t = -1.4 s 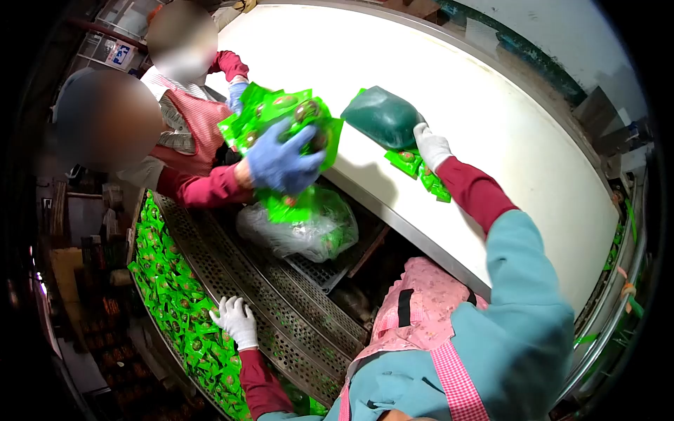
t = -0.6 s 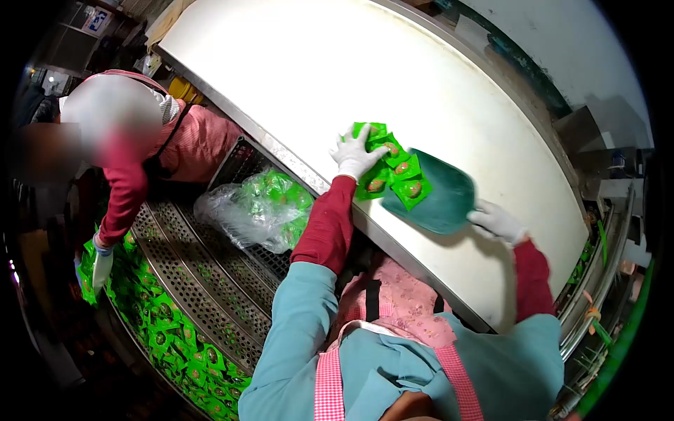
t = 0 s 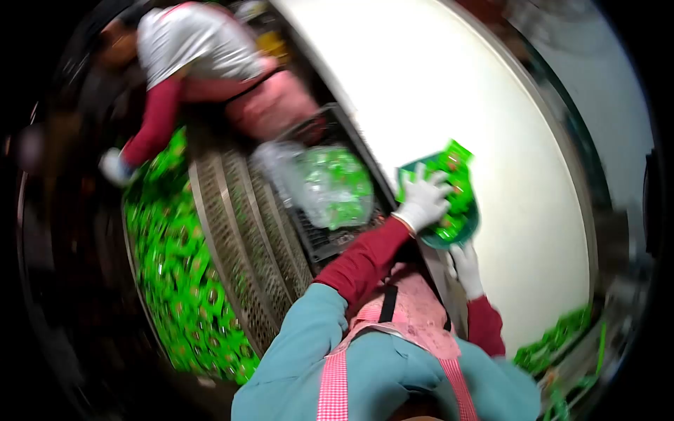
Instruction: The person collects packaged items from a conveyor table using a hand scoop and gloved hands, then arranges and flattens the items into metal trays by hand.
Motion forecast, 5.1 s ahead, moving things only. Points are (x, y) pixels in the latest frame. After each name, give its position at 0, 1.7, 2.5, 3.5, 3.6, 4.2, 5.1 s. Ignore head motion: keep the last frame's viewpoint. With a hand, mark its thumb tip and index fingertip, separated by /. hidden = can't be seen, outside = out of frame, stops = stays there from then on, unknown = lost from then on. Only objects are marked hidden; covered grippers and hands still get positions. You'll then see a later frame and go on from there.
dark green plastic scoop: (442, 208) (123, 312) (197, 296) (365, 264) (426, 254) (517, 406) (547, 270)
bunch of green packets: hidden hidden (506, 315) (506, 315) (506, 315) (506, 315) (527, 278)
left hand: (445, 204)/(448, 190) (200, 373)/(194, 370) (203, 371)/(199, 367) (208, 348)/(204, 340) (217, 339)/(215, 330) (373, 288)/(387, 280) (482, 238)/(485, 222)
right hand: (454, 245)/(453, 244) (121, 309)/(122, 303) (239, 344)/(254, 353) (384, 322)/(399, 318) (425, 319)/(432, 317) (493, 406)/(492, 408) (519, 317)/(521, 314)

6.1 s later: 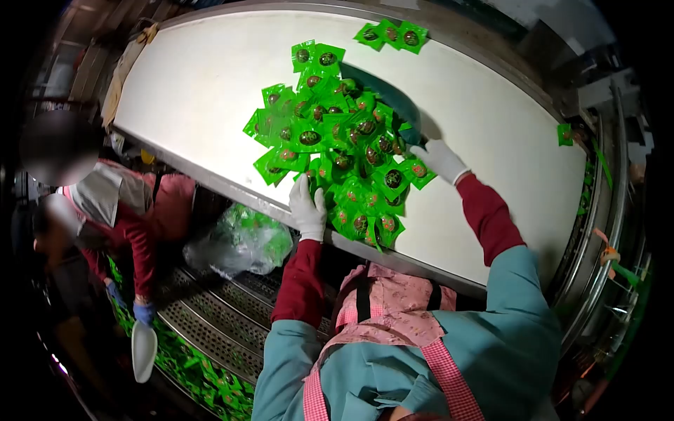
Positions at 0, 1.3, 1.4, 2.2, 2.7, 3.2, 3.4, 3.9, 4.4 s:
dark green plastic scoop: (388, 99) (322, 189) (324, 190) (271, 255) (188, 383) (183, 398) (180, 395) (175, 387) (166, 383)
bunch of green packets: (353, 163) (298, 166) (301, 170) (244, 269) (180, 392) (181, 401) (182, 403) (181, 399) (178, 397)
left hand: (320, 189)/(303, 175) (303, 144)/(285, 126) (309, 154)/(291, 135) (247, 225)/(221, 211) (167, 369)/(154, 371) (186, 405)/(183, 405) (224, 417)/(217, 418) outside outside
right hand: (413, 149)/(422, 147) (337, 204)/(343, 214) (338, 207)/(343, 215) (304, 269)/(313, 269) (204, 387)/(203, 380) (185, 392)/(189, 388) (181, 389)/(184, 387) (171, 381)/(175, 380) (170, 379)/(170, 374)

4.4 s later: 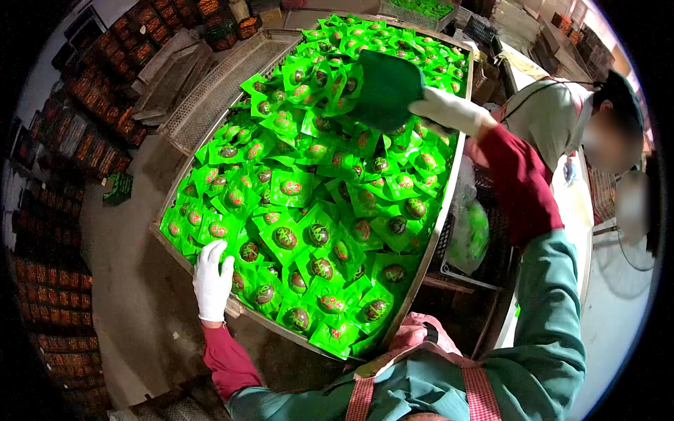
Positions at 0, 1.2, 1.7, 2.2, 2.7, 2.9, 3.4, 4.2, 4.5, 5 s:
dark green plastic scoop: (385, 91) (535, 377) (565, 306) (526, 303) (527, 385) (526, 355) (533, 314) (506, 240) (415, 172) (477, 217)
bunch of green packets: hidden (541, 312) (541, 312) (522, 323) (515, 307) (532, 310) (535, 305) (486, 219) (362, 186) (338, 212)
left hand: (229, 261)/(222, 245) (522, 307)/(527, 302) (518, 313)/(523, 310) (525, 299)/(532, 292) (538, 269)/(539, 259) (528, 290)/(531, 278) (540, 298)/(539, 291) (482, 193)/(473, 175) (299, 211)/(280, 200) (282, 254)/(262, 233)
right hand: (411, 112)/(423, 120) (515, 381)/(516, 389) (554, 331)/(561, 330) (525, 338)/(533, 328) (532, 404)/(528, 413) (528, 376)/(525, 386) (530, 337)/(526, 347) (530, 269)/(528, 277) (453, 204)/(462, 200) (493, 276)/(494, 266)

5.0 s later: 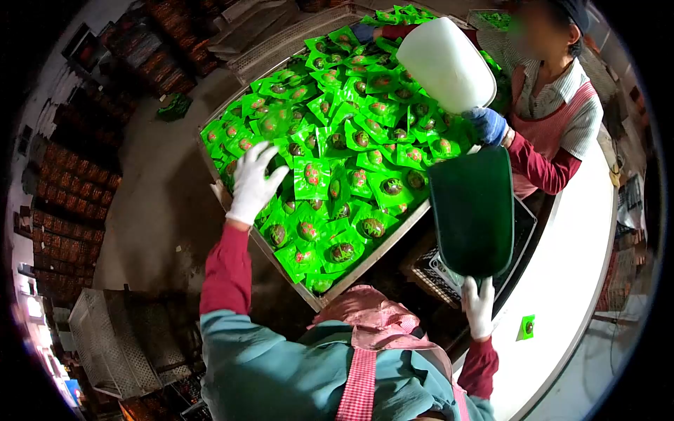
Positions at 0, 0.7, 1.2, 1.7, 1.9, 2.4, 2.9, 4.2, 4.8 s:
dark green plastic scoop: (473, 212) (502, 284) (493, 259) (495, 261) (498, 268) (489, 258) (489, 264) (489, 257) (482, 246)
left hand: (284, 169)/(275, 147) (297, 171)/(285, 149) (325, 173)/(328, 148) (396, 147)/(408, 137) (398, 182)/(409, 177) (408, 178)/(412, 167) (402, 209)/(419, 196) (356, 116)/(355, 100) (240, 99)/(236, 100)
right hand: (469, 278)/(474, 268) (474, 335)/(474, 335) (470, 314)/(470, 311) (466, 315)/(468, 311) (467, 319)/(469, 315) (465, 316)/(466, 312) (464, 320)/(466, 313) (460, 309)/(461, 306) (454, 302)/(457, 296)

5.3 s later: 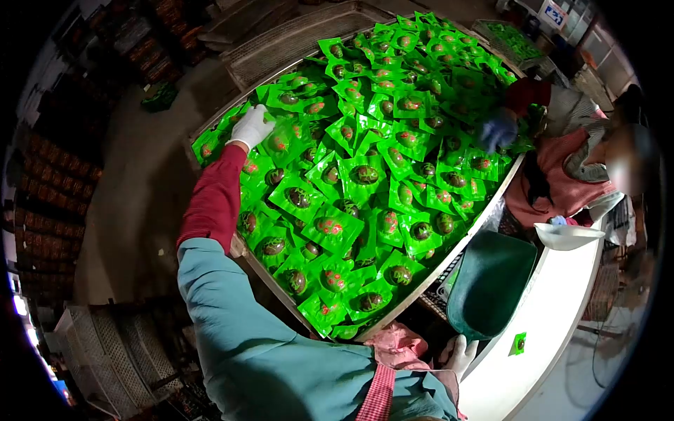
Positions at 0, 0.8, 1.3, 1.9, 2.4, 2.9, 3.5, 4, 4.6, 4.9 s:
dark green plastic scoop: (490, 284) (490, 283) (487, 271) (521, 316) (481, 402) outside outside outside outside (510, 398)
bunch of green packets: hidden hidden hidden outside outside outside outside outside outside (514, 412)
left hand: (272, 119)/(261, 108) (262, 84)/(256, 82) (278, 110)/(269, 90) (462, 121)/(467, 107) (518, 316)/(522, 314) (502, 333)/(505, 327) (482, 370)/(485, 363) (475, 377)/(481, 371) (477, 376)/(485, 370) (481, 376)/(492, 368)
right hand: (463, 334)/(464, 331) (461, 334)/(462, 330) (464, 326)/(470, 323) (495, 341)/(495, 334) (461, 402)/(456, 404) outside outside outside outside (487, 409)/(479, 413)

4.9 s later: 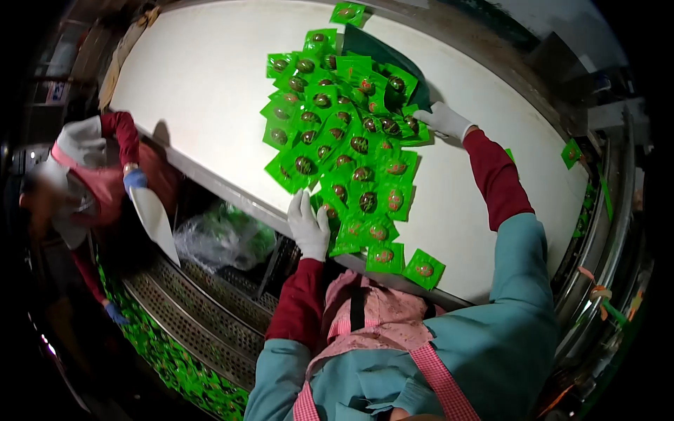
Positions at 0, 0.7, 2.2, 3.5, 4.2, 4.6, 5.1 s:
dark green plastic scoop: (390, 65) (444, 180) (344, 215) (192, 405) (145, 361) (121, 342) (147, 328)
bunch of green packets: (353, 153) (308, 237) (260, 270) (191, 405) (147, 377) (157, 375) (157, 375)
left hand: (324, 208)/(306, 192) (309, 171)/(284, 150) (327, 173)/(297, 142) (194, 406)/(191, 408) (231, 401)/(216, 405) (231, 404)/(216, 405) (232, 411)/(219, 411)
right hand: (417, 115)/(430, 123) (467, 250)/(479, 233) (369, 242)/(375, 252) (191, 402)/(191, 395) (149, 360)/(153, 355) (137, 341)/(128, 336) (188, 341)/(173, 329)

